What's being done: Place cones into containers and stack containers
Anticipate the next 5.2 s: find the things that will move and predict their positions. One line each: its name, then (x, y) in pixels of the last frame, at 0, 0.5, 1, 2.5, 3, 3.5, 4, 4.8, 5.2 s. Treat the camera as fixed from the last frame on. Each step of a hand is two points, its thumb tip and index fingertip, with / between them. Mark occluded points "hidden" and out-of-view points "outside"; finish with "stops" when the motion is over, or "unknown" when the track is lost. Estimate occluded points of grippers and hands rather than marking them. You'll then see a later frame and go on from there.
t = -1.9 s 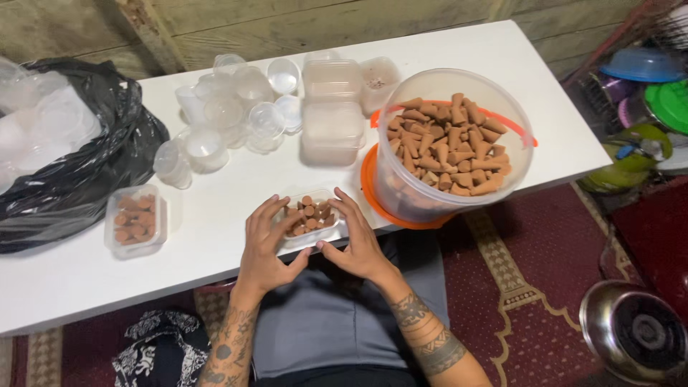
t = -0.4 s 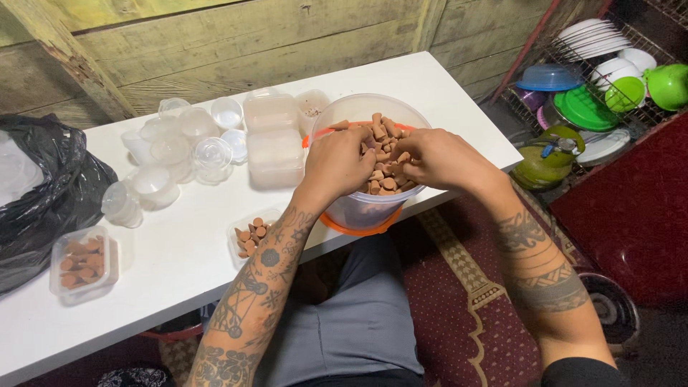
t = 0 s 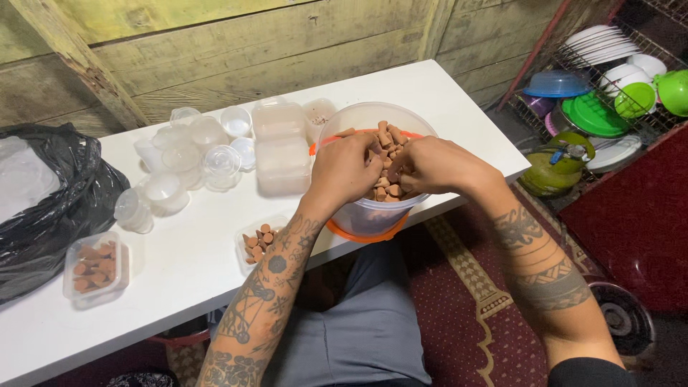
left hand: (379, 160)/(379, 156) (377, 161)/(381, 157) (349, 123)/(352, 112) (204, 241)/(230, 221) (251, 255)/(259, 228) (265, 254)/(264, 231) (278, 256)/(266, 232) (371, 152)/(378, 151) (369, 149)/(369, 148)
right hand: (400, 181)/(392, 181) (393, 201)/(377, 204) (397, 164)/(389, 159) (281, 226)/(273, 224) (281, 233)/(276, 220) (286, 239)/(283, 220) (305, 250)/(304, 228) (425, 131)/(423, 125) (421, 149)/(421, 143)

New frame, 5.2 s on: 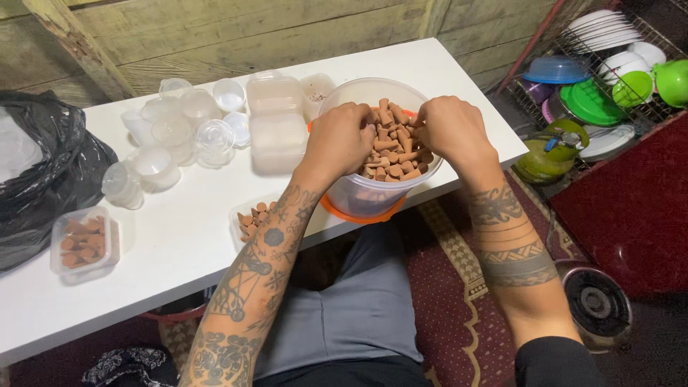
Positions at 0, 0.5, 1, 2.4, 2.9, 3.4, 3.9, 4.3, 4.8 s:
small clear rectangular container of cones: (253, 223) (253, 223) (253, 223) (274, 219) (273, 218) (262, 220) stops
left hand: (370, 129)/(370, 128) (373, 130)/(371, 126) (358, 114)/(358, 91) (274, 216)/(275, 204) (273, 221)/(276, 210) (258, 225)/(253, 209) (276, 236)/(265, 216) (284, 252)/(271, 225) (290, 256)/(272, 225)
right hand: (423, 131)/(422, 125) (390, 124)/(381, 112) (387, 124)/(381, 99) (294, 209)/(287, 199) (293, 213)/(288, 204) (287, 220)/(279, 207) (282, 225)/(277, 210) (281, 228)/(279, 204) (281, 227)/(277, 212)

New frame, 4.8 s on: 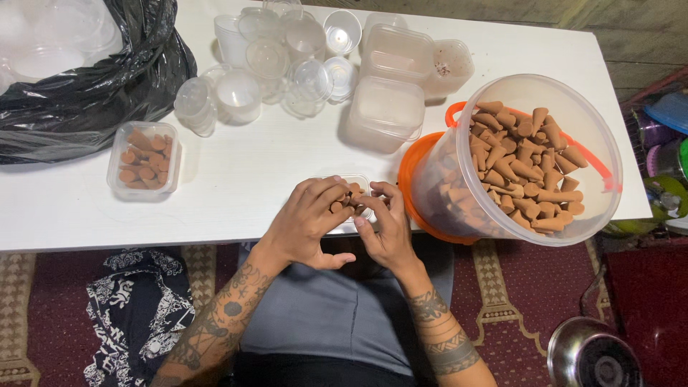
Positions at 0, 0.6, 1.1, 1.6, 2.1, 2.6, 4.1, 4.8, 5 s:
small clear rectangular container of cones: (345, 202) (345, 203) (349, 210) (369, 219) (369, 219) (369, 219) (355, 210) (347, 204) (345, 206)
left hand: (363, 260)/(351, 214) (358, 255)/(352, 201) (351, 247)/(353, 201) (451, 230)/(457, 185) (507, 150)/(528, 136) (473, 146)/(481, 130) (365, 226)/(364, 208) (354, 250)/(358, 216) (353, 250)/(346, 192)
right hand: (358, 218)/(357, 198) (361, 217)/(359, 199) (369, 220)/(370, 194) (493, 280)/(496, 248) (605, 158)/(612, 142) (571, 172)/(571, 151) (393, 203)/(397, 187) (368, 225)/(366, 203) (368, 227)/(362, 217)

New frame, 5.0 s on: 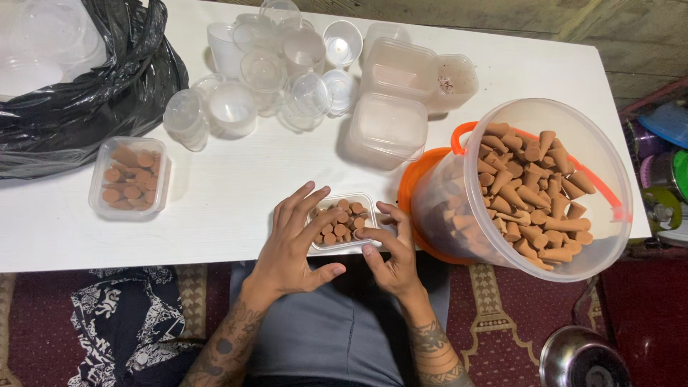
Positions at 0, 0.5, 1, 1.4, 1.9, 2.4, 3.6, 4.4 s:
clear rectangular plastic lid: (391, 124) (391, 124) (391, 124) (391, 124) (391, 124) (391, 121) (388, 126) (354, 212)
left hand: (350, 271)/(343, 210) (353, 264)/(340, 233) (351, 257)/(340, 213) (347, 247)/(331, 196) (348, 248)/(334, 198) (346, 249)/(333, 196) (345, 248)/(334, 196) (347, 257)/(336, 205)
right hand: (366, 245)/(359, 234) (358, 247)/(368, 223) (359, 249)/(370, 219) (390, 226)/(391, 209) (380, 180)/(389, 160) (380, 146)/(373, 137) (370, 145)/(375, 140) (341, 240)/(340, 235)

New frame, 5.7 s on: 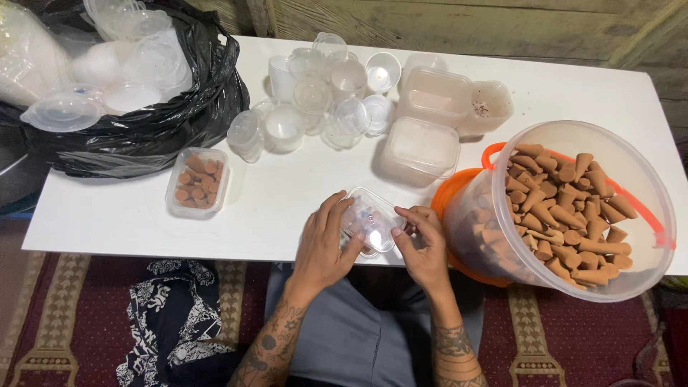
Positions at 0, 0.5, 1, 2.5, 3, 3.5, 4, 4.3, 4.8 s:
clear rectangular plastic lid: (371, 219) (367, 229) (363, 227) (375, 234) (373, 218) (364, 230) (361, 232) (364, 230) (366, 229)
left hand: (361, 237)/(352, 201) (361, 237)/(352, 201) (355, 236)/(348, 202) (380, 277)/(364, 210) (364, 256)/(360, 204) (338, 220)/(356, 208) (337, 218)/(353, 212) (342, 219)/(350, 202) (341, 218)/(347, 200)
right hand: (394, 228)/(398, 208) (387, 242)/(388, 219) (387, 239)/(386, 220) (400, 209)/(395, 200) (404, 213)/(405, 198) (392, 217)/(392, 207) (387, 215)/(385, 210) (392, 213)/(389, 210) (394, 212)/(391, 211)

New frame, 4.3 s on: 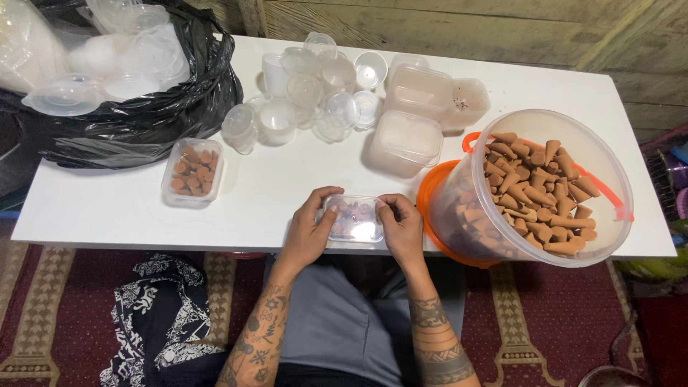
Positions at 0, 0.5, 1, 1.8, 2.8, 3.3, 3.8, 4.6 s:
small clear rectangular container of cones: (354, 221) (355, 221) (351, 215) (325, 207) (181, 167) (182, 165) (182, 165) (185, 161)
clear rectangular plastic lid: (354, 218) (355, 218) (350, 212) (324, 204) (180, 163) (182, 160) stops
left hand: (333, 207)/(341, 191) (332, 206)/(338, 190) (322, 202)/(330, 187) (325, 226)/(305, 189) (208, 183)/(153, 168) (207, 178)/(150, 164) (210, 179)/(126, 169) (305, 208)/(298, 203)
right hand: (380, 204)/(377, 201) (382, 203)/(379, 202) (386, 200)/(380, 192) (353, 190)/(352, 194) (208, 195)/(214, 150) (223, 195)/(234, 158) (258, 206)/(258, 188) (334, 227)/(337, 201)

